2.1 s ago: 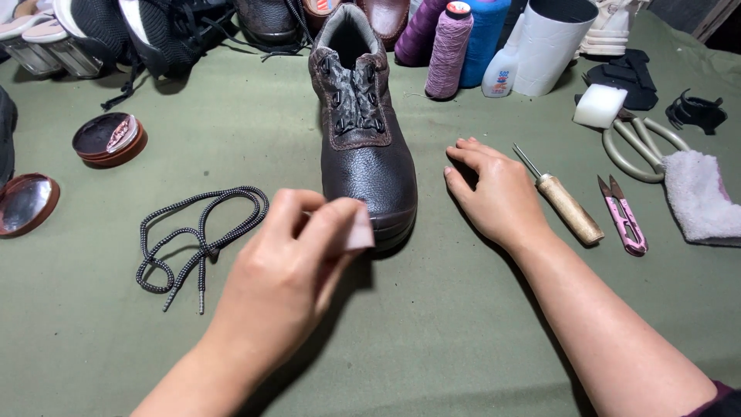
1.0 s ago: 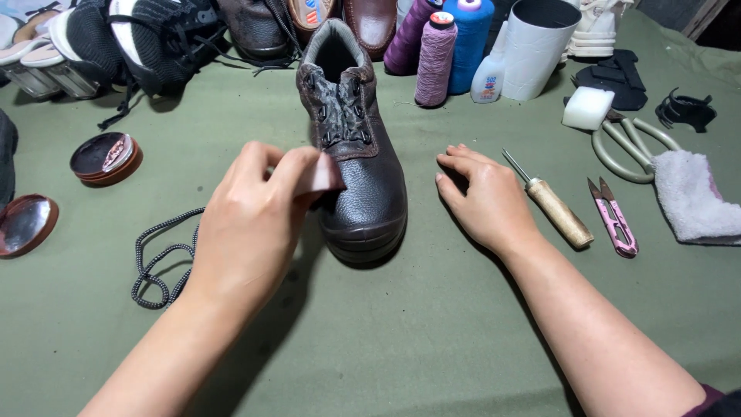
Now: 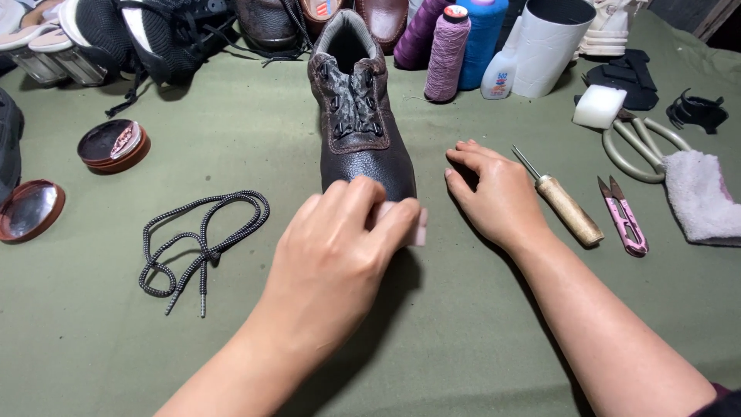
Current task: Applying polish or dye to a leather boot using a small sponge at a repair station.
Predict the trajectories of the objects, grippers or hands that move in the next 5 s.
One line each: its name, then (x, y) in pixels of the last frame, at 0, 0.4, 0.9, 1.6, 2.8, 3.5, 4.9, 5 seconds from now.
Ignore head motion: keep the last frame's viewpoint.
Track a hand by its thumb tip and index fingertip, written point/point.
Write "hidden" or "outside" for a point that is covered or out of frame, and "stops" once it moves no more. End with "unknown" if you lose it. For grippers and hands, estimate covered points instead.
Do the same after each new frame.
small polish-stained sponge: (408, 225) (426, 161) (358, 137) (345, 224) (375, 139) (331, 178) (375, 168) (376, 168)
left hand: (394, 218)/(402, 226) (420, 154)/(411, 161) (350, 158)/(353, 127) (334, 251)/(338, 207) (384, 154)/(372, 124) (345, 196)/(294, 171) (385, 254)/(341, 166) (383, 250)/(340, 165)
right hand: (450, 173)/(448, 153) (452, 174)/(449, 153) (451, 174)/(449, 154) (451, 174)/(449, 155) (452, 173)/(449, 154) (358, 179)/(347, 145) (369, 198)/(394, 161) (364, 201)/(395, 161)

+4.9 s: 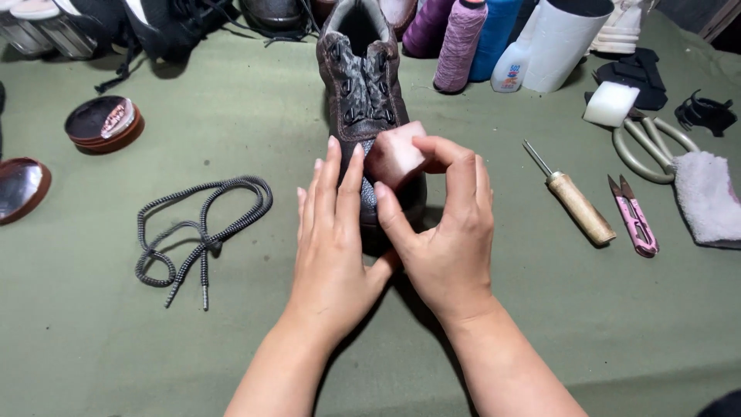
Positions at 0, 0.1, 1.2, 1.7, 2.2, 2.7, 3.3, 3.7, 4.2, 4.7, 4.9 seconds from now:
small polish-stained sponge: (396, 155) (396, 156) (402, 157) (386, 166) (401, 160) (392, 166) (391, 168) (404, 163) (387, 169) (403, 163) (383, 170)
right hand: (388, 187)/(416, 149) (382, 190)/(416, 149) (393, 184)/(422, 153) (384, 196)/(406, 159) (399, 189)/(424, 155) (388, 195)/(413, 158) (388, 198)/(412, 161) (400, 190)/(427, 155) (385, 201)/(407, 161) (401, 189)/(425, 155) (382, 202)/(404, 163)

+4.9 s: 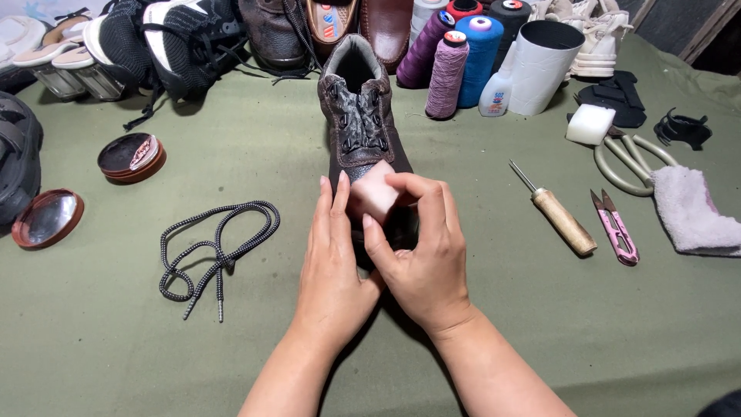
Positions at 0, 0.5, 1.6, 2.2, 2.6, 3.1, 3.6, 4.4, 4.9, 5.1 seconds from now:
small polish-stained sponge: (375, 191) (394, 182) (383, 187) (382, 189) (370, 196) (337, 158) (355, 164) (378, 152) (397, 210) (391, 198)
left hand: (382, 255)/(341, 181) (393, 256)/(341, 179) (388, 258)/(344, 180) (394, 238)/(362, 175) (380, 227)/(356, 196) (345, 181)/(324, 140) (360, 183)/(349, 140) (376, 155)/(361, 156) (386, 209)/(380, 216) (392, 195)/(379, 198)
right hand: (375, 219)/(393, 185) (393, 206)/(415, 176) (380, 211)/(403, 180) (381, 217)/(393, 183) (421, 190)/(415, 162) (410, 192)/(399, 161) stops

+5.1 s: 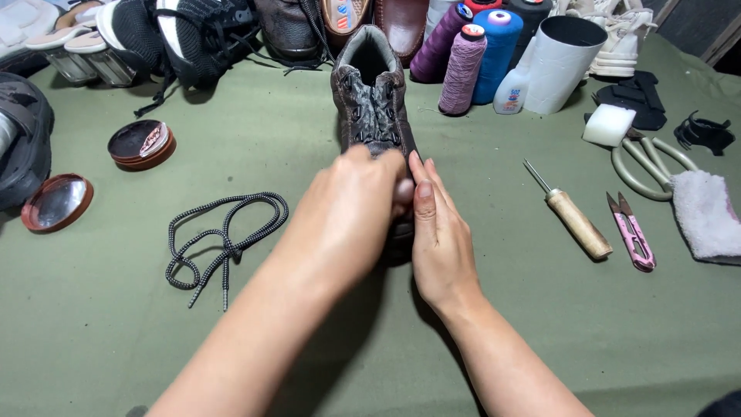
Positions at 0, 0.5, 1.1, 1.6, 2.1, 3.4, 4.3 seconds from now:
small polish-stained sponge: (402, 193) (389, 146) (402, 141) (354, 156) (396, 142) (336, 103) (374, 173)
left hand: (403, 190)/(389, 193) (387, 142)/(374, 148) (399, 133)/(382, 138) (364, 159)/(352, 147) (401, 150)/(390, 134) (347, 108)/(334, 83) (392, 175)/(379, 154)

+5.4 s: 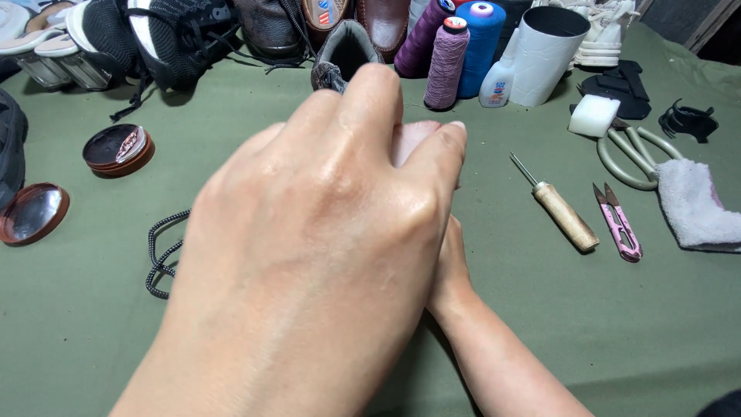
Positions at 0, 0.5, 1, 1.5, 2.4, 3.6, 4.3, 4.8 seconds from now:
small polish-stained sponge: (415, 141) (408, 89) (399, 19) hidden hidden hidden hidden (368, 150)
right hand: (409, 200)/(392, 196) (426, 202)/(386, 200) (416, 177)/(397, 154) (411, 183)/(402, 157) (414, 188)/(409, 169) (409, 202)/(389, 189) (411, 185)/(403, 158) (409, 183)/(401, 157)

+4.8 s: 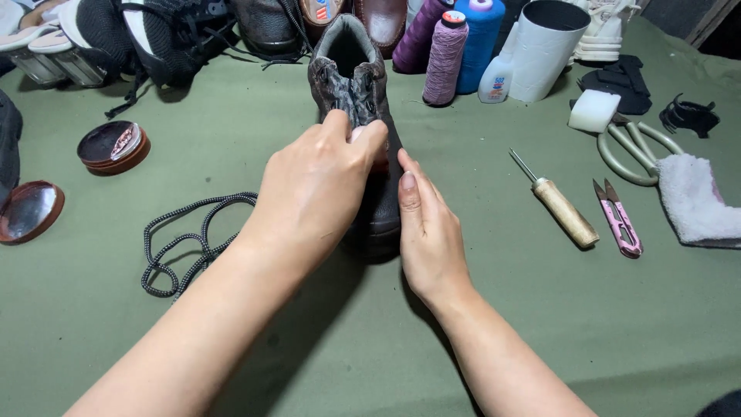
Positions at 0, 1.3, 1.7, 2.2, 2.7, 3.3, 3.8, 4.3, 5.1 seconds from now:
small polish-stained sponge: (366, 145) (336, 126) (338, 165) (329, 147) (317, 136) (360, 166) (358, 146) (357, 121) (318, 166)
left hand: (358, 158)/(357, 159) (343, 133)/(328, 104) (343, 179)/(332, 175) (321, 175)/(323, 157) (319, 150)/(309, 135) (362, 168)/(356, 170) (371, 173)/(379, 173) (356, 117)/(348, 113) (312, 182)/(317, 169)

